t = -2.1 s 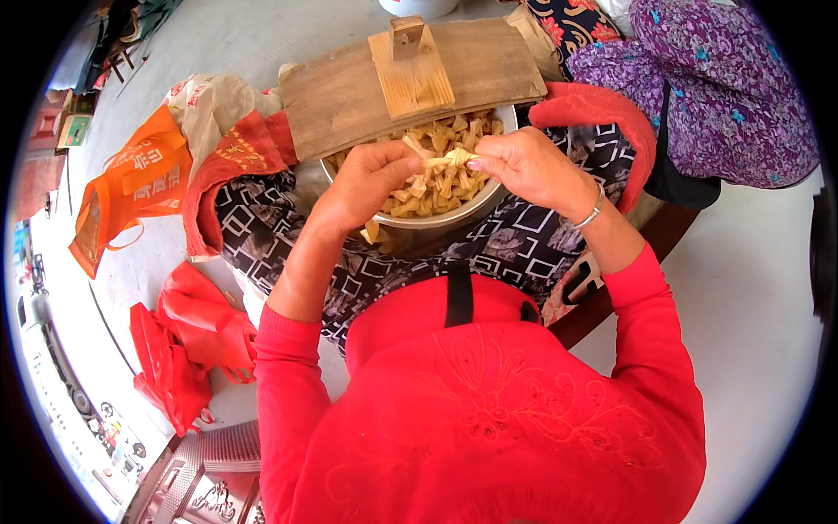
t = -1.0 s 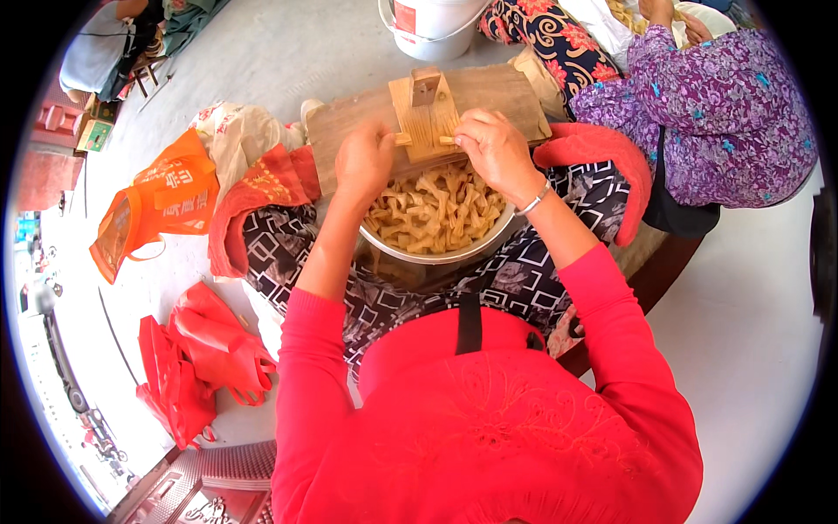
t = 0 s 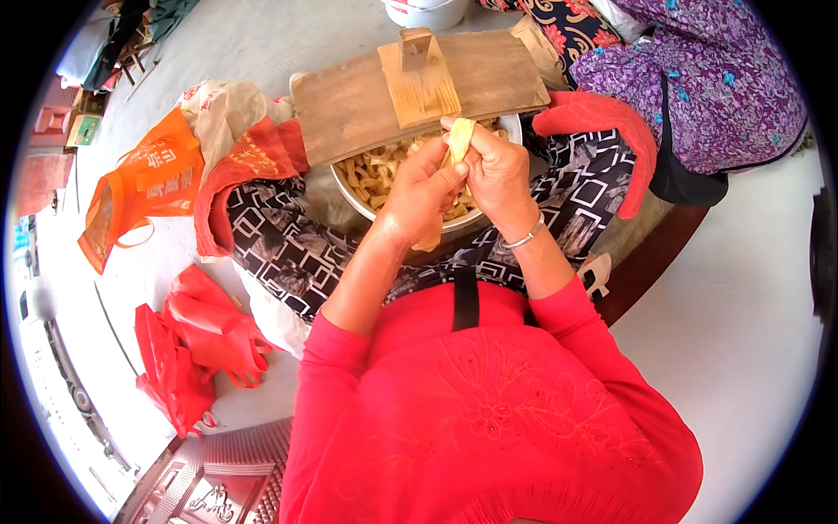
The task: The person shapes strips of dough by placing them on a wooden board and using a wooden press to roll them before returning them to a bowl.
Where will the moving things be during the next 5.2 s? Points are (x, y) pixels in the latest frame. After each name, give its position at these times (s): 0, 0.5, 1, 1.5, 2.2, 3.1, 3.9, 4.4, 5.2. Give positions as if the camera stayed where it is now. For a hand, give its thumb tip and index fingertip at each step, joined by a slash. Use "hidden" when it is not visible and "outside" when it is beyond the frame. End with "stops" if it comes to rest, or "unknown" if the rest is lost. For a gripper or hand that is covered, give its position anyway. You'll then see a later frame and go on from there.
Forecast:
pale yellow dough strip: (458, 141) (456, 180) (455, 164) (450, 183) (426, 104) (432, 185) (456, 197) (454, 173) (452, 166)
left hand: (464, 165)/(469, 152) (436, 185)/(442, 170) (449, 170)/(442, 171) (423, 204)/(419, 200) (401, 105)/(406, 109) (420, 176)/(414, 194) (444, 208)/(443, 193) (453, 186)/(445, 177) (432, 185)/(434, 176)
right hand: (458, 140)/(448, 124) (448, 180)/(442, 191) (457, 175)/(452, 169) (483, 150)/(475, 126) (454, 94)/(452, 101) (442, 192)/(456, 201) (456, 199)/(454, 202) (454, 186)/(451, 179) (479, 162)/(478, 149)

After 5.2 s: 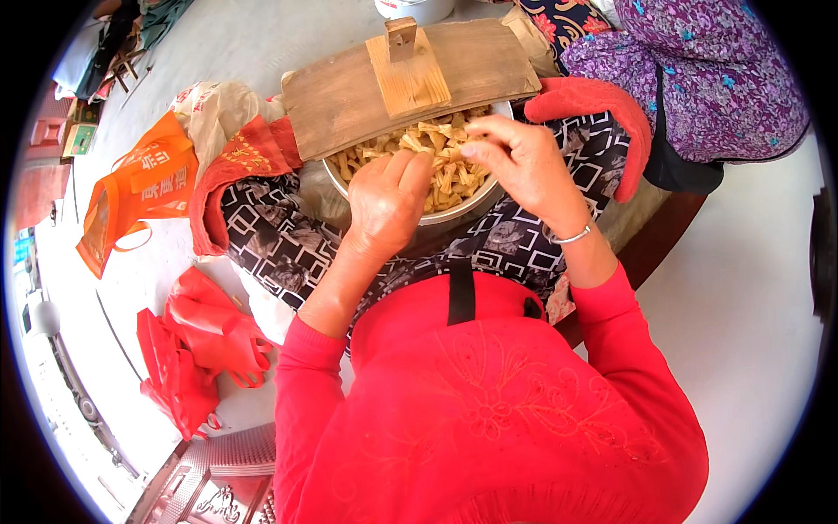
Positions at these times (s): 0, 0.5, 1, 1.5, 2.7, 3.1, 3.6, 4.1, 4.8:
pale yellow dough strip: (443, 153) (447, 165) (437, 164) (435, 157) (389, 88) (417, 141) (470, 201) (442, 189) (441, 187)
left hand: (424, 173)/(425, 164) (451, 179)/(452, 191) (415, 166)/(421, 186) (414, 154)/(415, 177) (380, 85)/(379, 89) (429, 161)/(437, 172) (443, 202)/(462, 183) (431, 202)/(431, 193) (434, 196)/(437, 169)
right hand: (470, 148)/(469, 135) (458, 161)/(445, 153) (443, 169)/(430, 155) (449, 140)/(439, 146) (447, 80)/(448, 81) (423, 138)/(443, 142) (448, 204)/(426, 186) (441, 191)/(447, 193) (438, 183)/(425, 191)

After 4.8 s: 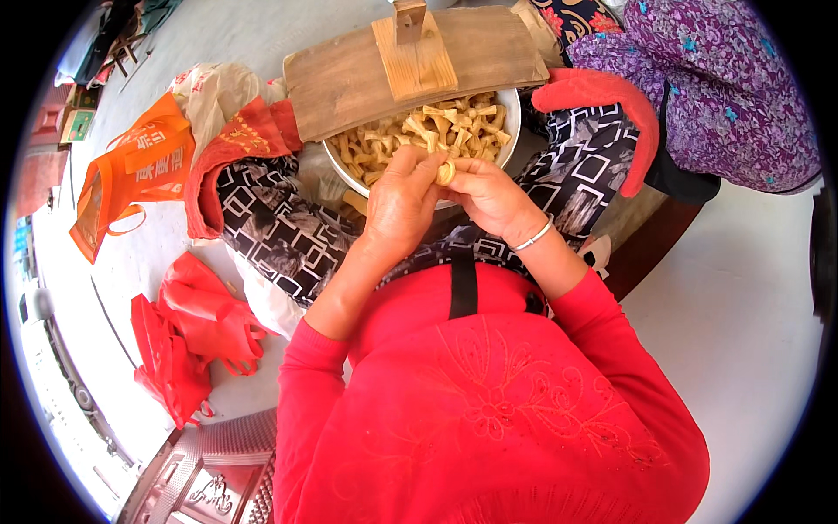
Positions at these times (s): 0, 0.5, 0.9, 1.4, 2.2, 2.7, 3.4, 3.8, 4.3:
pale yellow dough strip: (445, 173) (437, 157) (444, 164) (440, 155) (446, 109) (425, 84) (390, 83) (437, 159) (497, 189)
left hand: (438, 182)/(442, 155) (427, 152)/(436, 159) (415, 178)/(425, 188) (402, 175)/(400, 169) (411, 120)/(414, 137) (402, 86)/(407, 90) (377, 81)/(374, 87) (416, 157)/(415, 175) (469, 186)/(490, 177)
right hand: (442, 169)/(428, 176) (436, 176)/(437, 174) (460, 157)/(460, 153) (482, 135)/(476, 129) (465, 85)/(441, 101) (452, 75)/(447, 77) (452, 75)/(451, 71) (440, 125)/(460, 131) (476, 204)/(455, 179)

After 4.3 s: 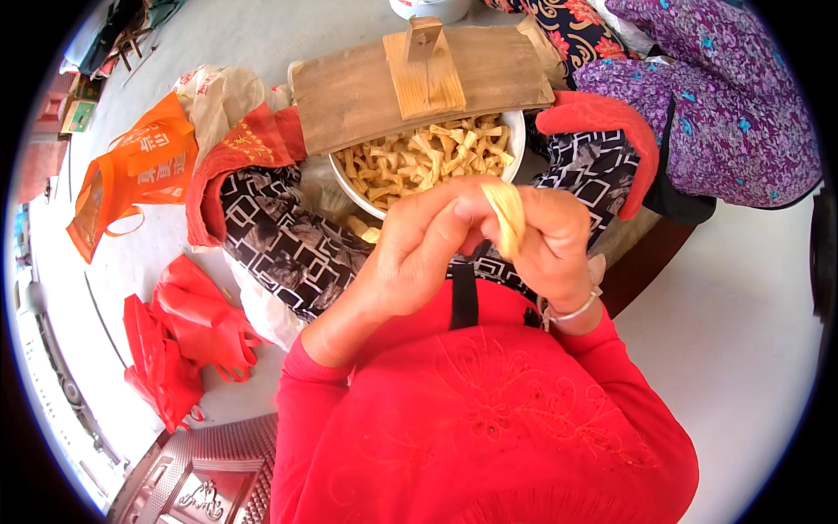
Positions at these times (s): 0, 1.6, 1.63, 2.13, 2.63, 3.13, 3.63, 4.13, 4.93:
pale yellow dough strip: (505, 216) (430, 185) (427, 184) (445, 156) (432, 81) (422, 159) (541, 331) (479, 156) (471, 181)
left hand: (479, 213)/(498, 203) (415, 201)/(416, 202) (411, 203)/(410, 202) (430, 158)/(433, 163) (406, 82)/(410, 85) (425, 126)/(427, 133) (550, 232)/(537, 218) (484, 177)/(488, 168) (450, 193)/(451, 187)
right hand: (485, 230)/(467, 206) (455, 170)/(453, 151) (452, 174)/(450, 150) (460, 147)/(452, 144) (454, 77)/(452, 77) (424, 121)/(430, 118) (497, 287)/(477, 277) (479, 153)/(467, 130) (463, 176)/(465, 195)

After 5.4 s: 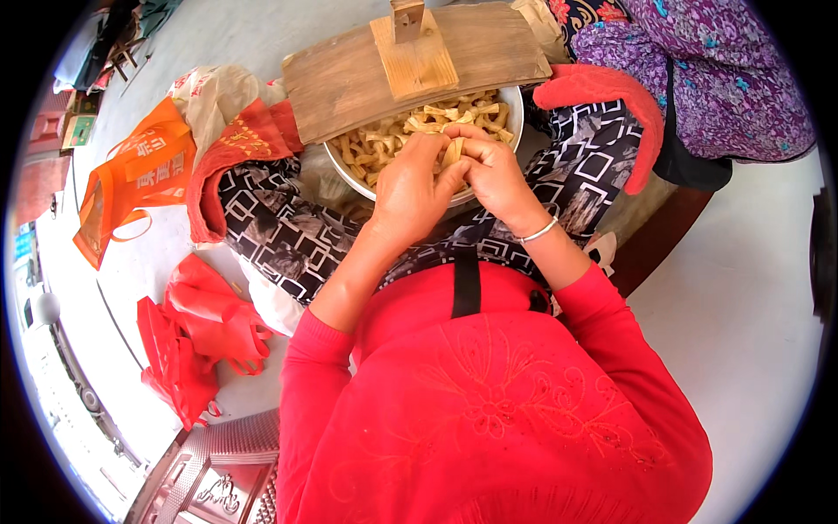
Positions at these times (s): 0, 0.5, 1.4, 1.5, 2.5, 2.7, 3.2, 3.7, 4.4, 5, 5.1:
pale yellow dough strip: (453, 151) (440, 141) (443, 156) (439, 153) (418, 65) (386, 73) (437, 123) (411, 224) (483, 127) (455, 153) (454, 159)
left hand: (458, 161)/(449, 148) (421, 171)/(419, 169) (437, 174)/(433, 174) (424, 161)/(424, 174) (391, 64)/(394, 67) (379, 69)/(377, 71) (447, 134)/(447, 131) (457, 165)/(461, 165) (479, 161)/(486, 132) (440, 167)/(444, 153) (439, 169)/(446, 148)
right hand: (452, 156)/(446, 159) (474, 123)/(487, 87) (454, 148)/(447, 136) (457, 143)/(447, 127) (443, 61)/(442, 63) (449, 70)/(446, 67) (452, 142)/(462, 142) (429, 146)/(434, 130) (467, 121)/(453, 96) (451, 156)/(452, 160) (448, 159)/(442, 170)

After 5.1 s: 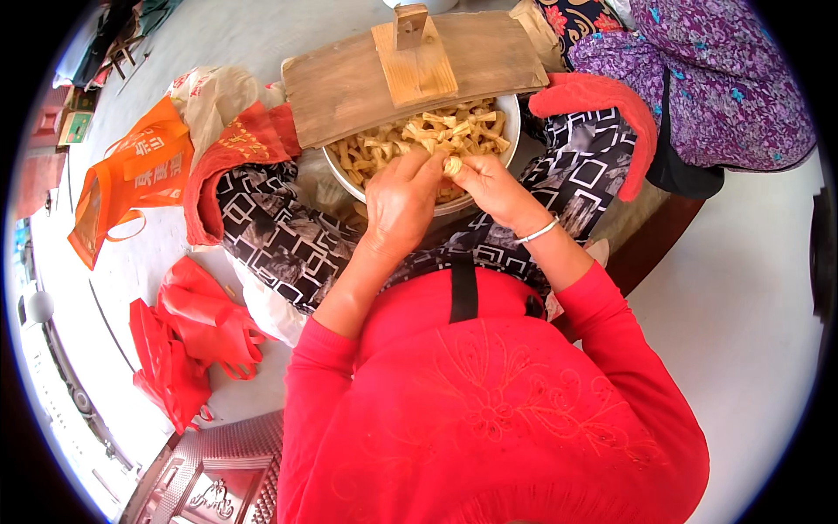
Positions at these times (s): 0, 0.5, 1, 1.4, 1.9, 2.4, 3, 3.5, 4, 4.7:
pale yellow dough strip: (452, 166) (453, 144) (433, 158) (440, 132) (420, 69) (388, 204) (555, 183) (460, 129) (455, 169) (442, 168)
left hand: (437, 175)/(444, 155) (446, 159)/(437, 156) (414, 186)/(406, 190) (423, 141)/(419, 144) (393, 74)/(392, 82) (417, 109)/(421, 117) (494, 154)/(494, 156) (459, 159)/(466, 151) (444, 182)/(446, 158) (428, 192)/(430, 198)
right hand: (445, 165)/(439, 176) (449, 161)/(449, 159) (475, 131)/(475, 103) (455, 126)/(448, 128) (443, 66)/(442, 68) (421, 98)/(425, 99) (506, 180)/(481, 165) (459, 129)/(451, 115) (452, 167)/(436, 170) (466, 137)/(461, 129)

